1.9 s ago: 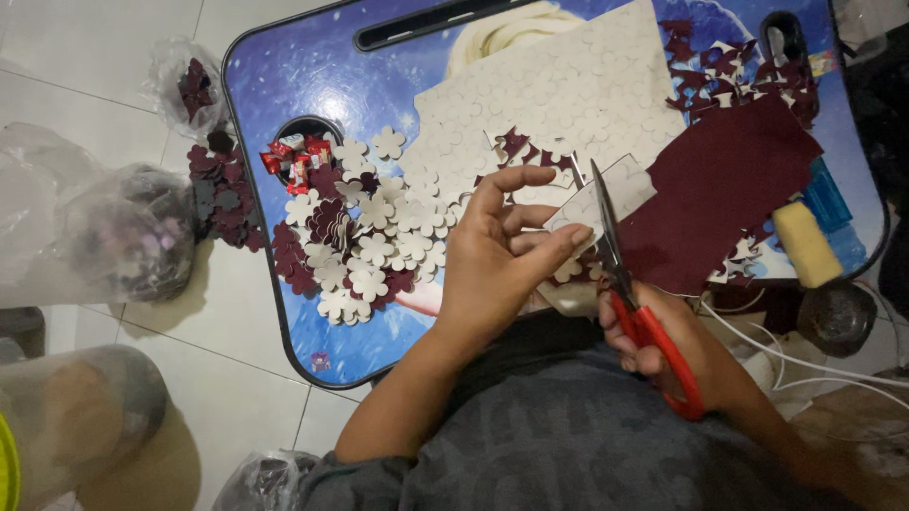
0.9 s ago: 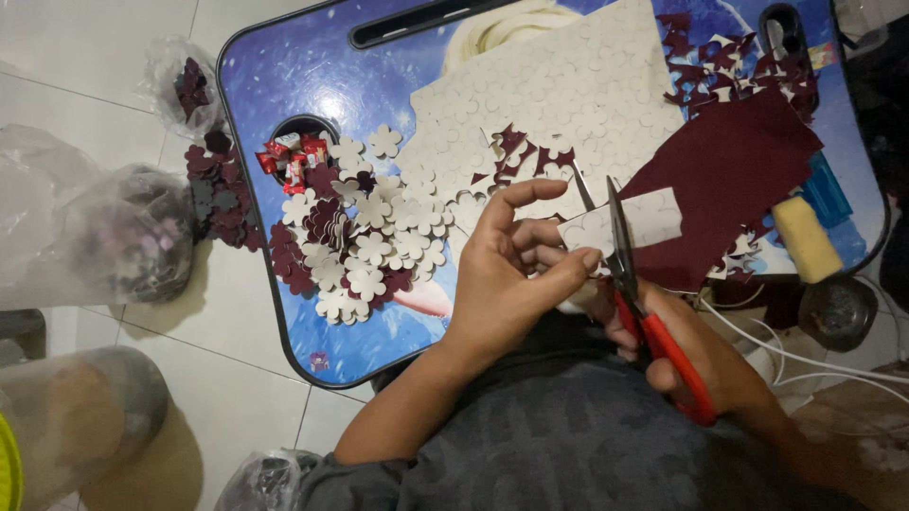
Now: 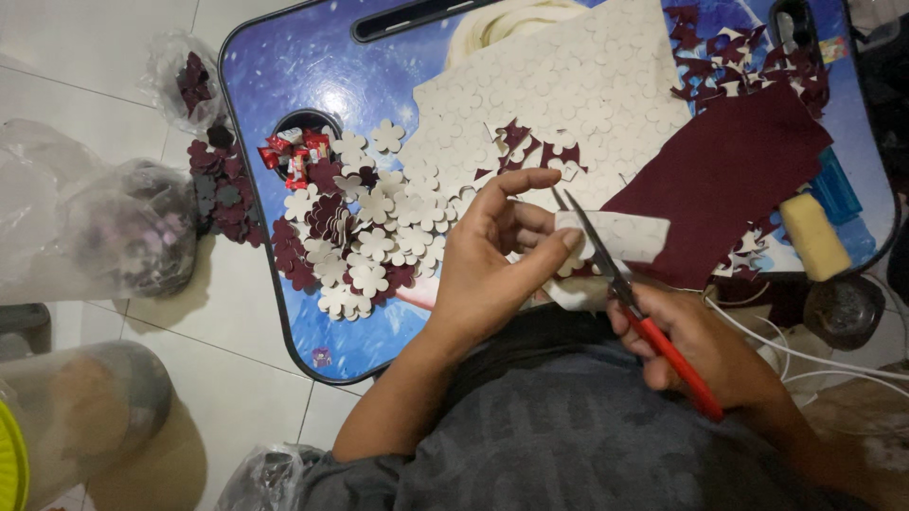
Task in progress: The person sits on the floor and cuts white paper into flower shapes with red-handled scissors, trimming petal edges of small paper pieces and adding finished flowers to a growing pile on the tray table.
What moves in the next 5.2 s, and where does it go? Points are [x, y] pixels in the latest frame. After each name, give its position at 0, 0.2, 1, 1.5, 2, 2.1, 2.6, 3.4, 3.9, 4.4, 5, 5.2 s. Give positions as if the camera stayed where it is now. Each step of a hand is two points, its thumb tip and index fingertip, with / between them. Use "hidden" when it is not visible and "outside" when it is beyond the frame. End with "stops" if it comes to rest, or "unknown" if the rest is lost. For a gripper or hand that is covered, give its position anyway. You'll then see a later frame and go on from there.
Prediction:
small white paper flower piece: [599, 236] [599, 229] [612, 217] [602, 213] [611, 234] [609, 234] [608, 228] [587, 241] [599, 231] [602, 241] [578, 233] [572, 233]
left hand: [574, 240]/[553, 177] [572, 235]/[537, 157] [612, 249]/[595, 220] [603, 242]/[584, 209] [609, 256]/[586, 194] [606, 256]/[580, 189] [590, 253]/[568, 186] [554, 235]/[527, 170] [590, 244]/[555, 179] [593, 256]/[562, 185] [572, 247]/[541, 179] [567, 242]/[536, 174]
right hand: [632, 374]/[616, 332] [623, 327]/[620, 332] [667, 363]/[595, 300] [652, 361]/[586, 288] [678, 364]/[596, 299] [674, 361]/[595, 290] [673, 362]/[613, 324] [671, 366]/[624, 343] [663, 367]/[609, 313] [678, 357]/[610, 319] [670, 369]/[624, 337] [662, 365]/[624, 337]

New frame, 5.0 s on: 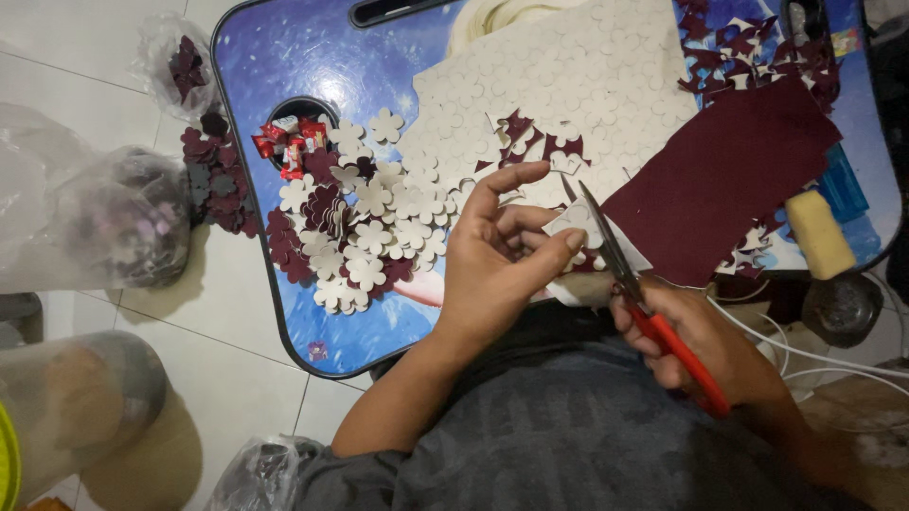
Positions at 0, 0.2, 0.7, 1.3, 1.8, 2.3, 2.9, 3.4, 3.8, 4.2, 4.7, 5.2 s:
small white paper flower piece: [579, 227] [574, 227] [571, 229] [601, 231] [618, 222] [610, 225] [613, 246] [602, 245] [589, 241] [575, 239] [581, 224] [586, 238]
left hand: [573, 242]/[543, 172] [568, 237]/[538, 167] [556, 229]/[526, 163] [593, 244]/[575, 188] [609, 252]/[593, 247] [601, 250]/[578, 247] [607, 257]/[604, 230] [601, 255]/[596, 224] [582, 247]/[575, 215] [563, 235]/[557, 205] [584, 242]/[563, 194] [595, 258]/[575, 204]
right hand: [670, 366]/[623, 333] [662, 363]/[623, 333] [662, 371]/[627, 338] [679, 351]/[609, 312] [671, 362]/[596, 297] [655, 351]/[603, 313] [682, 363]/[597, 304] [677, 353]/[606, 312] [679, 354]/[617, 323] [668, 359]/[628, 334] [649, 359]/[618, 320] [675, 367]/[608, 316]

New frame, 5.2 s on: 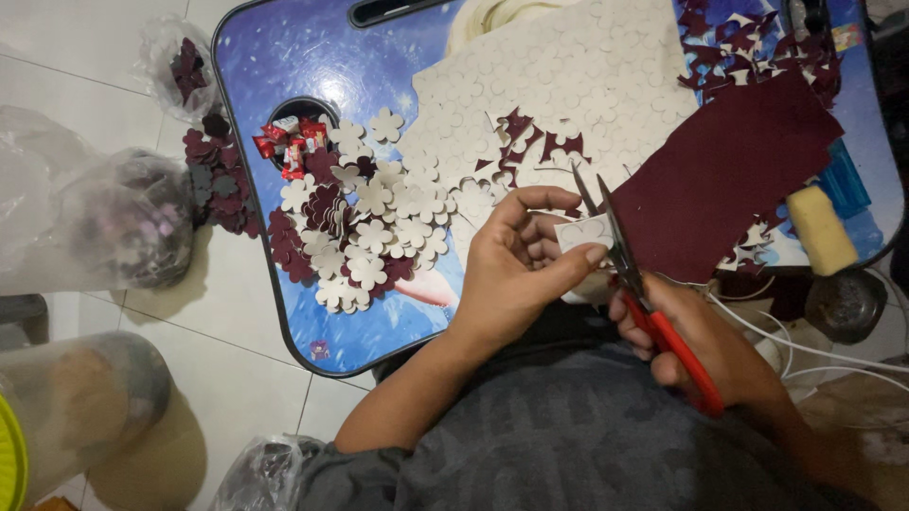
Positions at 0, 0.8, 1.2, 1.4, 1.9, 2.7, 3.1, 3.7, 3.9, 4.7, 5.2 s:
small white paper flower piece: [587, 236] [573, 229] [569, 228] [568, 227] [576, 233] [605, 236] [600, 233] [608, 253] [603, 254] [577, 249] [563, 235]
left hand: [595, 256]/[576, 202] [565, 235]/[541, 185] [554, 229]/[527, 179] [548, 226]/[524, 175] [560, 233]/[541, 186] [610, 256]/[598, 240] [601, 249]/[594, 229] [614, 265]/[601, 233] [605, 264]/[596, 233] [572, 253]/[567, 220] [553, 228]/[536, 193]
right hand: [676, 364]/[610, 314] [661, 363]/[623, 329] [653, 373]/[628, 337] [652, 372]/[632, 338] [639, 369]/[618, 325] [670, 356]/[612, 317] [658, 355]/[611, 315] [683, 358]/[603, 311] [681, 359]/[607, 314] [678, 357]/[627, 336] [661, 371]/[631, 341]

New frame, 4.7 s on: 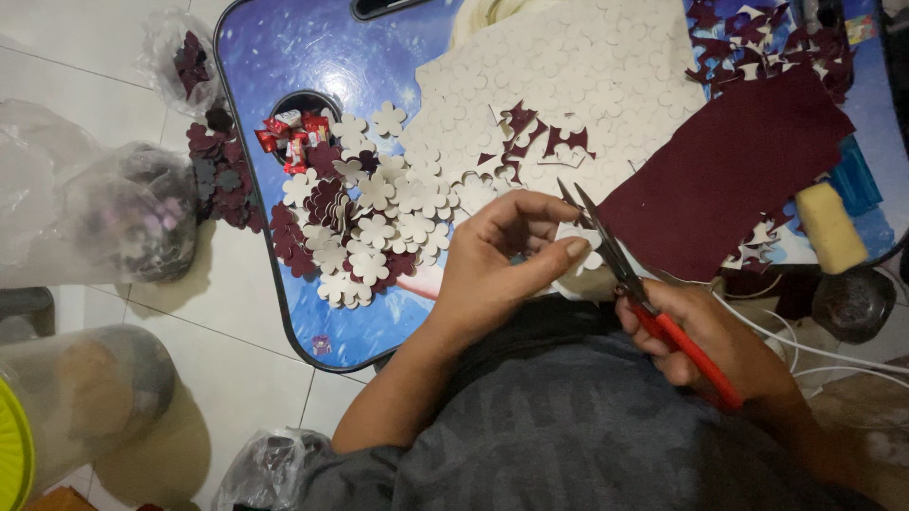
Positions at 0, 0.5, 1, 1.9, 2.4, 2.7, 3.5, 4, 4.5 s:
small white paper flower piece: [581, 246] [567, 231] [581, 230] [574, 233] [584, 236] [582, 237] [579, 237] [614, 230] [608, 227]
left hand: [576, 249]/[572, 216] [557, 224]/[540, 189] [588, 246]/[567, 194] [577, 250]/[546, 169] [580, 249]/[547, 167] [579, 251]/[544, 163] [572, 239]/[541, 161] [616, 254]/[602, 216] [612, 249]/[597, 243]
right hand: [683, 355]/[631, 334] [664, 369]/[635, 338] [638, 362]/[620, 317] [656, 367]/[627, 327] [633, 380]/[614, 318] [650, 363]/[626, 328] [646, 374]/[624, 325] [673, 356]/[603, 300] [663, 350]/[609, 313]

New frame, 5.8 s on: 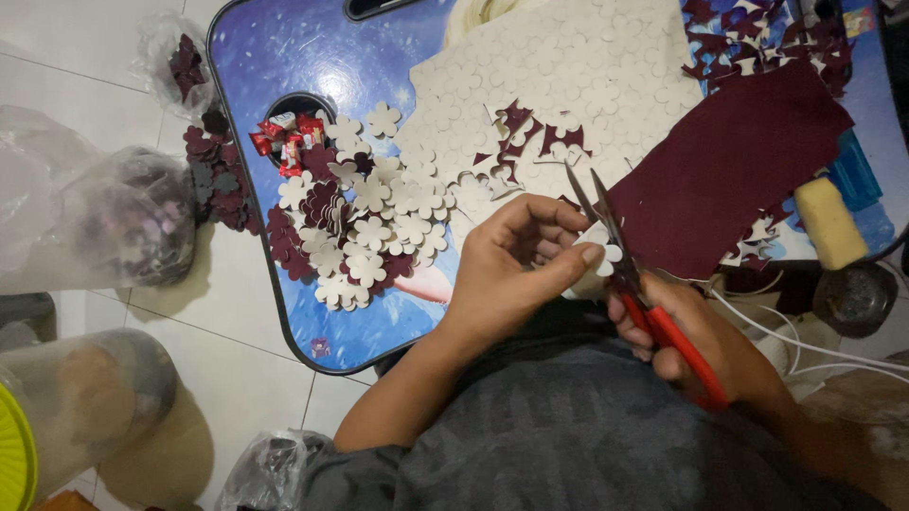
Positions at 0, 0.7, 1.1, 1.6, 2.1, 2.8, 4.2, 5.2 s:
small white paper flower piece: [599, 248] [576, 242] [567, 239] [576, 223] [585, 240] [568, 227] [588, 236] [604, 235]
left hand: [594, 256]/[583, 225] [568, 240]/[556, 208] [554, 227]/[534, 202] [585, 234]/[554, 205] [595, 256]/[564, 217] [564, 235]/[537, 191] [581, 246]/[564, 212] [596, 240]/[586, 221]
right hand: [682, 356]/[614, 319] [664, 357]/[633, 331] [659, 366]/[636, 337] [645, 356]/[617, 316] [675, 362]/[613, 316] [660, 365]/[628, 331] [669, 348]/[612, 315] [666, 352]/[617, 315]

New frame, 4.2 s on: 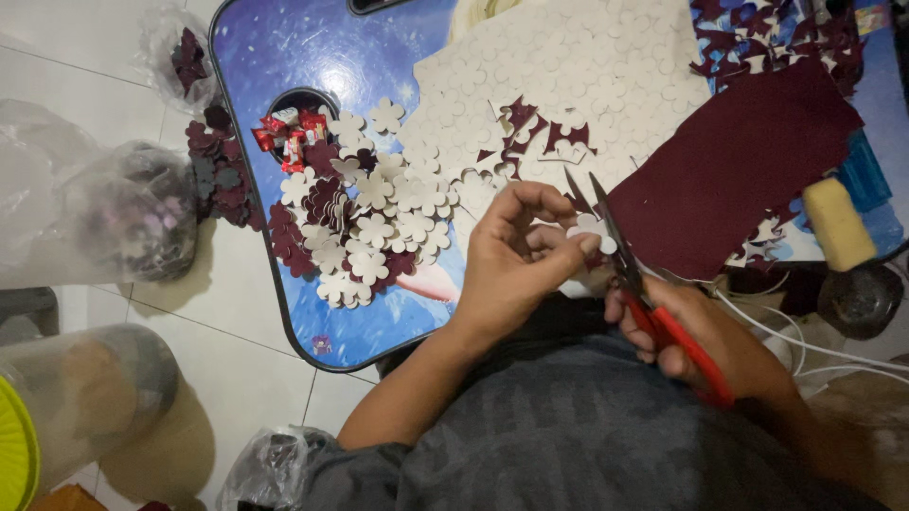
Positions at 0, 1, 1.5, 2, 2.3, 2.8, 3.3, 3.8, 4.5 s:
red-handled scissors: [641, 294] [638, 290] [647, 296] [644, 296] [643, 296] [641, 292] [659, 273] [696, 286] [718, 298]
small white paper flower piece: [591, 234] [608, 234] [620, 252] [609, 253] [603, 252] [591, 245] hidden hidden hidden
left hand: [584, 244]/[567, 211] [599, 239]/[590, 219] [614, 259]/[606, 232] [599, 255]/[599, 227] [587, 250]/[592, 225] [577, 239]/[580, 221] [493, 200]/[462, 159] outside [638, 270]/[673, 237]
right hand: [673, 348]/[614, 314] [669, 352]/[619, 315] [684, 350]/[610, 307] [681, 363]/[623, 316] [670, 362]/[626, 320] [632, 361]/[627, 319] [702, 326]/[637, 310] [728, 324]/[661, 323] [803, 390]/[668, 326]

